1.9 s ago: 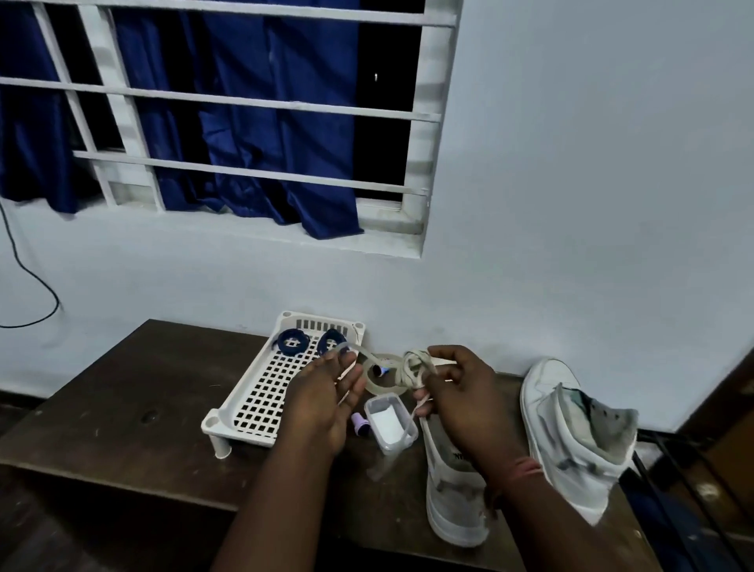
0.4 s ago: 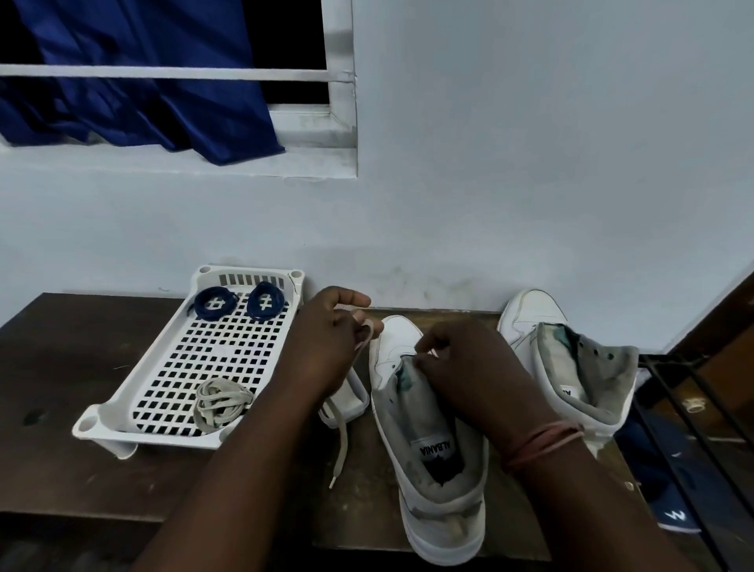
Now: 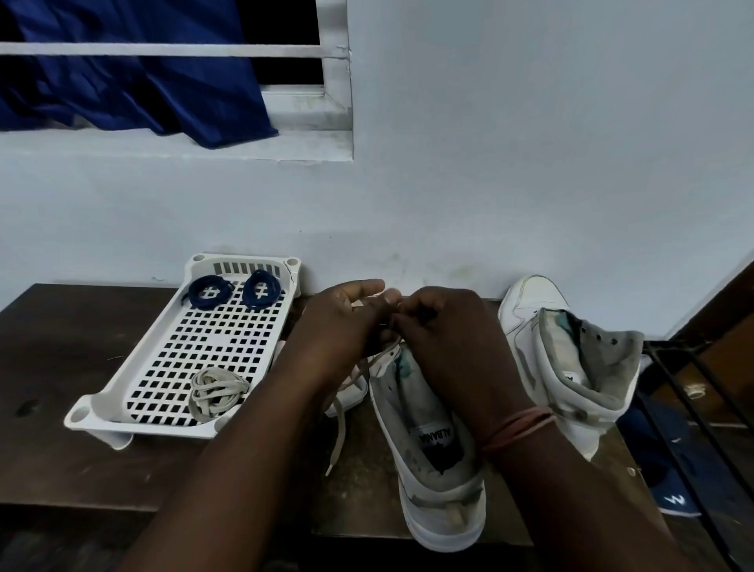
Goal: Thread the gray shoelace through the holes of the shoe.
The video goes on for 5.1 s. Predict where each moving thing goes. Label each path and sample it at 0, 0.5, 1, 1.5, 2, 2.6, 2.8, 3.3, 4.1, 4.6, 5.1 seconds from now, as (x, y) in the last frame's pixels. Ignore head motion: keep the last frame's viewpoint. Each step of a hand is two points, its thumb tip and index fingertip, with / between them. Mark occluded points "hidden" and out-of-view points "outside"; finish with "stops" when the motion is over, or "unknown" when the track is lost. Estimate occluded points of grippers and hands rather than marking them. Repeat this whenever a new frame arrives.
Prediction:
gray shoelace: (342, 413) (339, 420) (344, 422) (343, 429) (345, 417) (296, 380) (295, 380) (286, 376) (442, 307) (410, 352) (486, 307)
left hand: (392, 297)/(389, 289) (373, 333)/(381, 335) (378, 358)/(386, 356) (386, 349)/(394, 351) (391, 323)/(398, 325) (409, 342)/(395, 327) (399, 343)/(393, 344) (389, 353)/(382, 375) (385, 357)/(385, 368) stops
right hand: (395, 314)/(395, 324) (417, 346)/(409, 344) (405, 350)/(402, 355) (400, 347)/(403, 364) (407, 357)/(400, 364) (415, 316)/(407, 314) (410, 319)/(397, 326) (413, 357)/(403, 353) (515, 250)/(513, 244) (413, 353)/(408, 344) (604, 200)/(626, 188)

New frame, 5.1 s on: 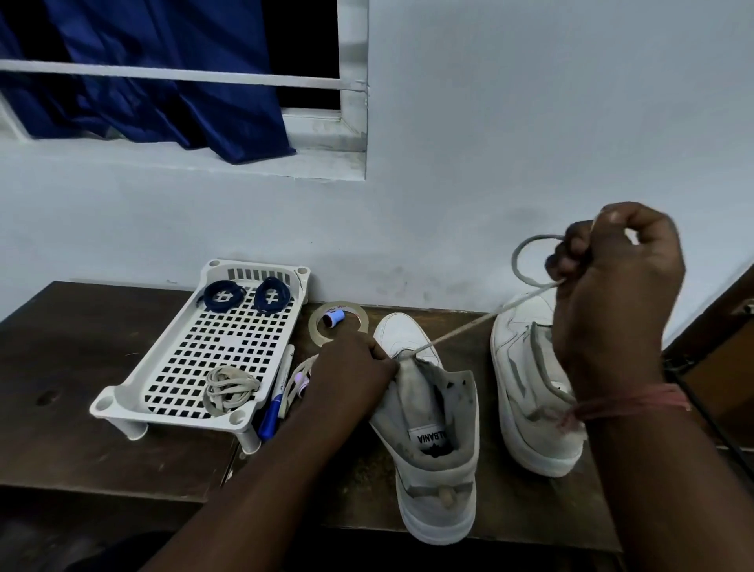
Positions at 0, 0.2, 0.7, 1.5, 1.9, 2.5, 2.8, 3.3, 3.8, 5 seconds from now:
gray shoelace: (483, 318) (413, 353) (413, 341) (426, 351) (423, 335) (438, 336) (434, 334) (425, 333) (407, 343) (377, 342)
left hand: (391, 362)/(388, 372) (393, 360)/(386, 367) (396, 357)/(378, 343) (376, 333)/(372, 341) (299, 210)/(307, 185) (380, 362)/(384, 346) (374, 345)/(375, 361) (353, 301)/(362, 313) (350, 294)/(342, 302) (374, 283)/(390, 284)
right hand: (587, 229)/(605, 220) (432, 319)/(431, 318) (437, 327)/(437, 346) (466, 308)/(459, 314) (496, 245)/(499, 248) (473, 246)/(465, 240) (476, 248)/(468, 243) (474, 272)/(477, 269) (444, 258)/(438, 241) (439, 307)/(440, 308)

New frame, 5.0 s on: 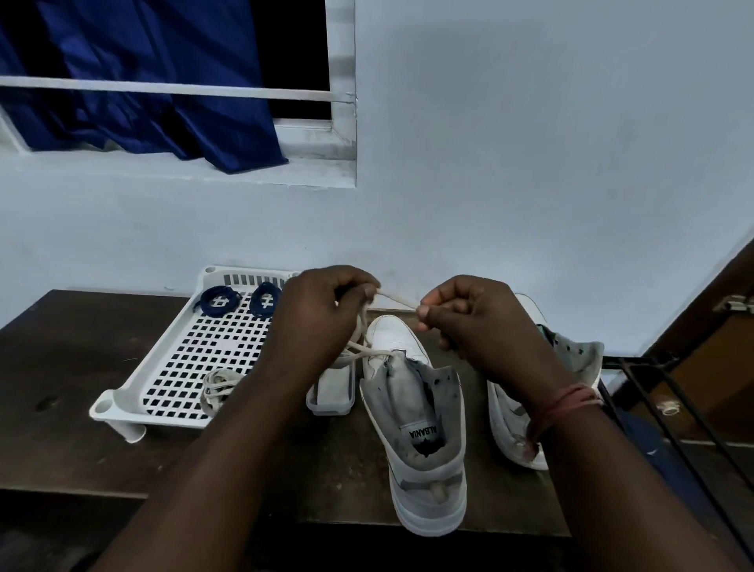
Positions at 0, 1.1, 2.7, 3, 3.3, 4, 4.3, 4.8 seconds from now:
gray shoelace: (368, 342) (319, 346) (325, 349) (425, 344) (423, 349) (421, 351) (389, 352) (426, 346)
left hand: (364, 285)/(379, 285) (397, 316)/(404, 327) (411, 358)/(414, 364) (392, 361)/(379, 339) (399, 365)/(357, 325) (392, 373)/(348, 328) (392, 370)/(348, 325) (393, 370)/(369, 361)
right hand: (426, 307)/(428, 308) (406, 361)/(416, 357) (413, 361)/(424, 371) (468, 301)/(458, 307) (467, 308)/(452, 301) (489, 260)/(495, 274) (426, 358)/(445, 373) (556, 238)/(538, 269)

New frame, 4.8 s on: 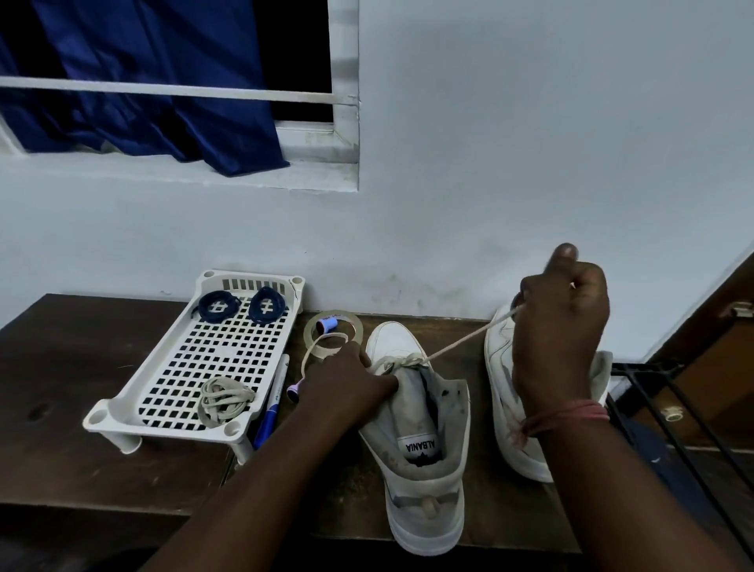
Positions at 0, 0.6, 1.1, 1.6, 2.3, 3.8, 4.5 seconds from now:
gray shoelace: (431, 355) (422, 360) (398, 363) (407, 358) (433, 368) (438, 363) (463, 121)
left hand: (396, 378)/(371, 369) (296, 273)/(312, 308) (383, 361)/(385, 347) (358, 346)/(362, 364) (261, 193)/(284, 153) (315, 180)/(347, 166) outside
right hand: (565, 246)/(546, 277) (520, 257)/(547, 263) (417, 359)/(436, 377) (448, 349)/(449, 371) (589, 188)/(569, 162) (532, 239)/(510, 212) outside

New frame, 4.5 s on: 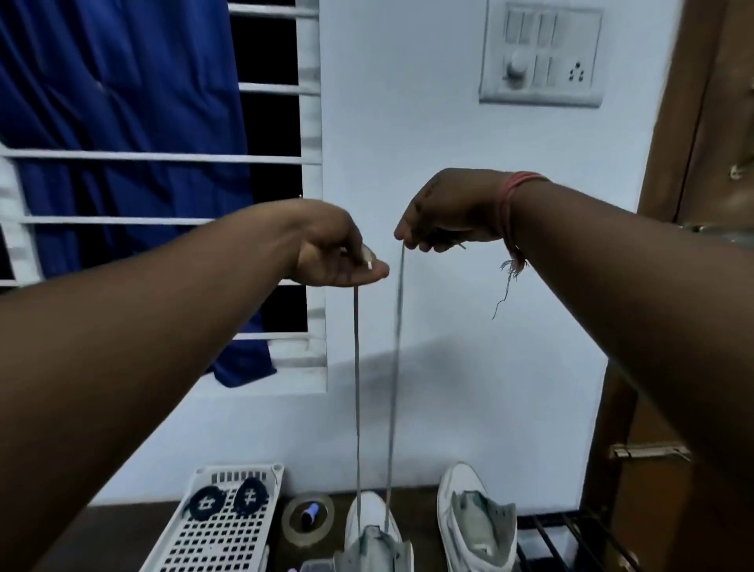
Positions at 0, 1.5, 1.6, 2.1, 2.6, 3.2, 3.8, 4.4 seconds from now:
gray shoelace: (377, 389) (372, 342) (374, 344) (416, 437) (359, 503) (354, 526) stops
white high-top sneaker: (375, 547) (375, 547) (375, 547) (375, 547) (375, 547) (375, 547) (364, 571) outside
left hand: (349, 265)/(367, 266) (364, 193)/(361, 207) (367, 193)/(363, 207) (352, 301)/(356, 311) (358, 502)/(360, 508) (354, 536)/(358, 542) (348, 555)/(357, 544) (348, 536)/(357, 542)
right hand: (417, 237)/(406, 241) (387, 200)/(381, 200) (389, 200)/(380, 201) (413, 286)/(406, 290) (377, 501)/(370, 501) (376, 534)/(371, 540) (369, 536)/(367, 545) (369, 537)/(365, 543)

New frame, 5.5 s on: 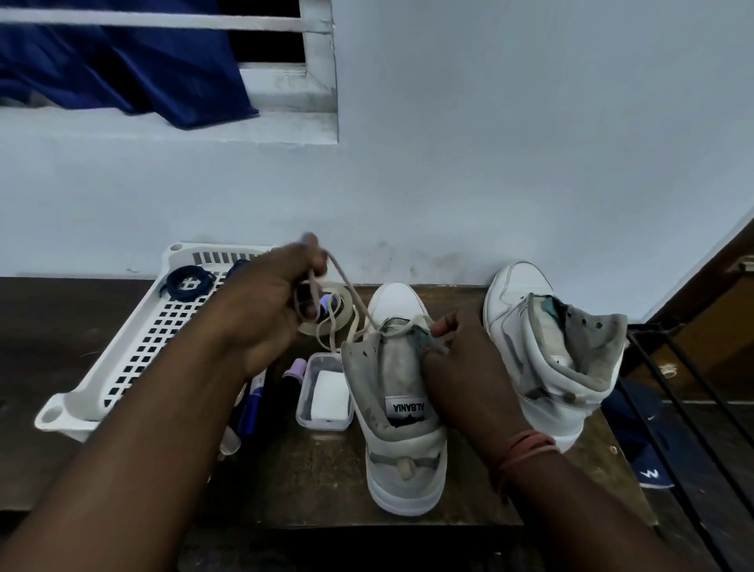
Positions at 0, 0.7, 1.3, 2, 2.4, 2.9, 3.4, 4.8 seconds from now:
gray shoelace: (356, 307) (329, 290) (351, 311) (388, 325) (358, 306) (356, 302) (398, 289) (406, 325)
left hand: (328, 255)/(334, 260) (254, 196)/(278, 234) (337, 256)/(332, 276) (360, 339)/(362, 344) (355, 233)/(351, 275) (299, 241)/(316, 240) (394, 287)/(400, 271) (406, 323)/(404, 328)
right hand: (433, 353)/(433, 333) (431, 353)/(431, 331) (433, 355)/(433, 335) (423, 352)/(427, 332) (420, 311)/(427, 320) (449, 242)/(427, 280) (411, 293)/(396, 307) (432, 346)/(432, 353)

